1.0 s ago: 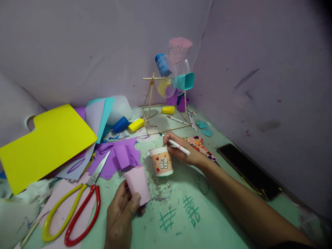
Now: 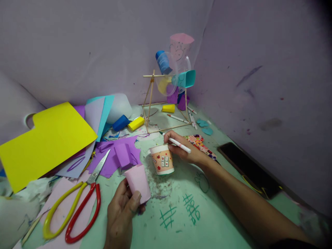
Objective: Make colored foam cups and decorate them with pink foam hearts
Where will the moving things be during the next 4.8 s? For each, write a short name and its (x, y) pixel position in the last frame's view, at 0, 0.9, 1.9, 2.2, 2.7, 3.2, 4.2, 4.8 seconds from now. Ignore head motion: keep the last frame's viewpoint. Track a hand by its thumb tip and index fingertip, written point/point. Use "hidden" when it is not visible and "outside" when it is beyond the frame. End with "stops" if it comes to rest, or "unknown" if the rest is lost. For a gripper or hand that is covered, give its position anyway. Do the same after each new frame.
printed paper cup: (162, 160) (163, 161) (163, 160) (161, 159) (158, 159) (169, 171) (163, 163) (166, 166)
right hand: (167, 147)/(167, 144) (168, 148)/(168, 146) (166, 147)/(166, 145) (166, 148)/(166, 145) (159, 150)/(165, 144) (159, 151)/(164, 151) (167, 157)/(164, 146) (163, 156)/(164, 150)

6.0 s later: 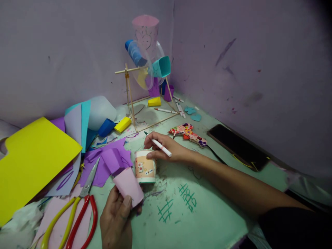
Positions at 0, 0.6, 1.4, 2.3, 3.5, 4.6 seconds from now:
printed paper cup: (146, 167) (148, 164) (147, 159) (147, 157) (144, 162) (143, 165)
right hand: (147, 158)/(146, 146) (147, 154)/(146, 144) (149, 148)/(147, 140) (149, 146)/(146, 137) (149, 152)/(143, 138) (150, 149)/(145, 147)

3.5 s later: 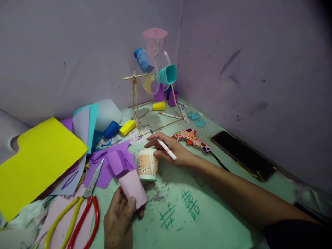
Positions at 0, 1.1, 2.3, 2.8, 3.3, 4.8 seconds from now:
printed paper cup: (148, 165) (148, 169) (149, 167) (150, 167) (151, 166) (144, 141)
white marker with green tip: (164, 147) (167, 151) (167, 150) (167, 151) (166, 150) (149, 126)
right hand: (153, 156)/(148, 142) (155, 152)/(150, 151) (155, 152)/(149, 149) (154, 153)/(148, 146) (154, 152)/(148, 147) (141, 130)/(136, 123)

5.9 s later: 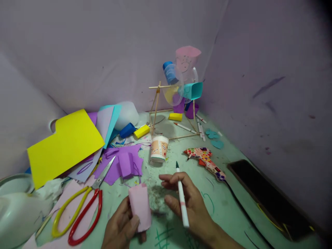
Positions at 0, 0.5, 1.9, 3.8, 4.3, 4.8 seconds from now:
pink foam cup: (140, 207) (152, 208) (167, 206) hidden hidden (157, 199)
white marker with green tip: (182, 197) (173, 212) (192, 196) (212, 140) stops
white marker with orange tip: (184, 127) (184, 127) (184, 127) (184, 127) (180, 124) (239, 163)
left hand: (141, 214)/(141, 193) (159, 220)/(155, 194) (173, 210)/(170, 190) unknown
right hand: (164, 199)/(170, 187) (155, 222)/(165, 203) (171, 197)/(174, 190) (205, 137)/(203, 133) (181, 129)/(181, 125) (229, 147)/(218, 149)

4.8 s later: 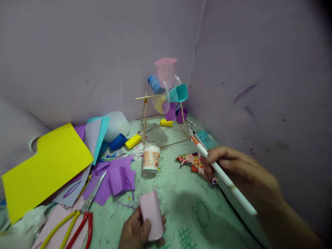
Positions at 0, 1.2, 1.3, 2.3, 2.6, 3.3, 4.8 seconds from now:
pink foam cup: (151, 215) (157, 222) (158, 214) (163, 135) (160, 138) stops
white marker with orange tip: (223, 176) (177, 207) (180, 205) (172, 134) (175, 138) (195, 136) (190, 139)
purple foam cup: (117, 180) (117, 180) (117, 180) (117, 180) (117, 180) (117, 180) (135, 192)
left hand: (150, 217)/(157, 205) (156, 231)/(161, 202) (156, 230)/(158, 198) (158, 226)/(161, 213) unknown
right hand: (215, 158)/(205, 161) (165, 209)/(169, 212) (168, 203)/(172, 206) (167, 133)/(167, 134) (176, 140)/(169, 136) (201, 135)/(192, 136) (134, 214)/(136, 169)

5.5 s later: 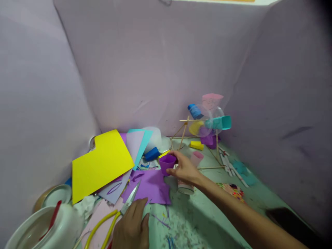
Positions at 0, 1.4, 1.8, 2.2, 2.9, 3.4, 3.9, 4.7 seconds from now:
purple foam cup: (167, 165) (175, 160) stops
stack of foam sheets with yellow top sheet: (103, 164) (103, 164) (103, 164) (103, 164) (103, 164) (103, 164) (104, 162) (99, 157)
right hand: (168, 171)/(165, 158) (198, 152)/(195, 158) (207, 160)/(197, 159) (166, 244)/(158, 246) outside outside (159, 236)/(151, 238) (136, 150)/(138, 154)

